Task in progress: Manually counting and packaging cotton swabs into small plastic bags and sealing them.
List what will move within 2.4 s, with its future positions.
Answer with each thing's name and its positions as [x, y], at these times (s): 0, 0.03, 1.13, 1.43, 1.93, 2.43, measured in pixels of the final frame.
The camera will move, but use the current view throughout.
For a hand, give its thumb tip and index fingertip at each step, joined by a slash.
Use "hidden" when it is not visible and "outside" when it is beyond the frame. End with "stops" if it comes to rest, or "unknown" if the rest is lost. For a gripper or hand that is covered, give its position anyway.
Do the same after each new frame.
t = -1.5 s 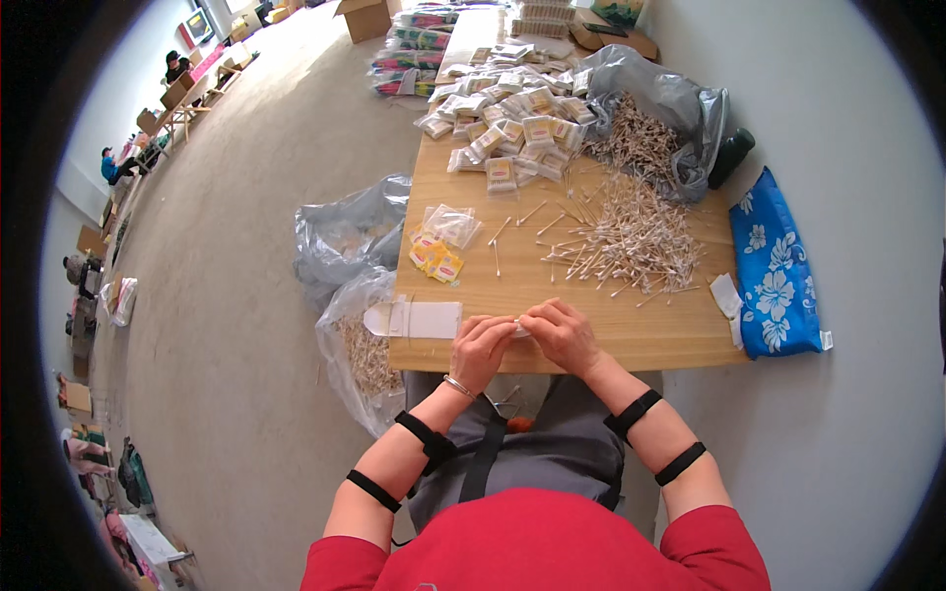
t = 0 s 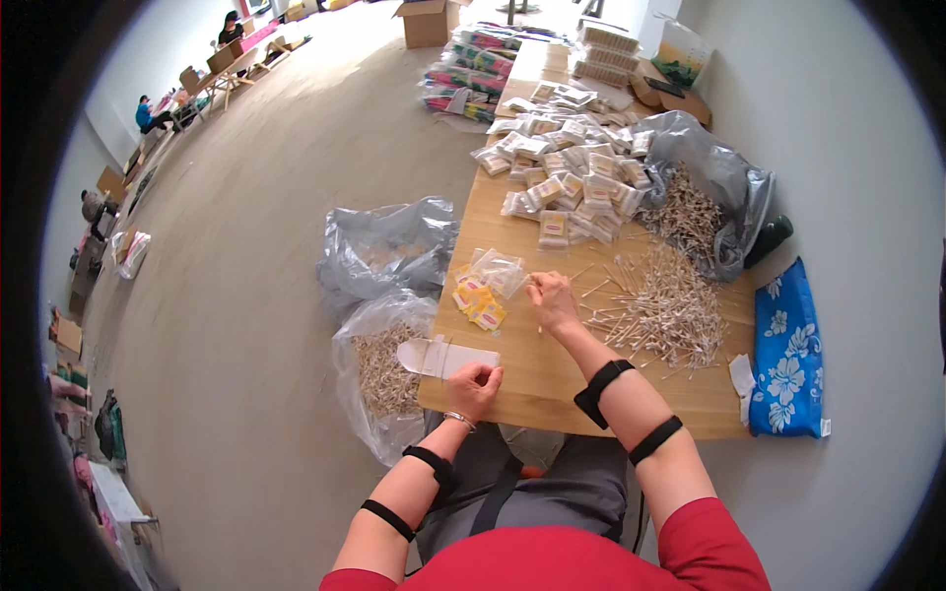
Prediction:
empty clear plastic bag: [501, 272] [503, 273] [487, 314] [452, 352] [425, 361] [409, 361]
left hand: [497, 370]/[490, 375] [498, 370]/[492, 375] [495, 361]/[492, 361] [457, 358]/[459, 360] [436, 368]/[432, 363] [406, 361]/[401, 362]
right hand: [528, 292]/[536, 275] [522, 288]/[532, 271] [512, 325]/[516, 306] [478, 355]/[476, 356] [431, 354]/[440, 362] [422, 372]/[433, 370]

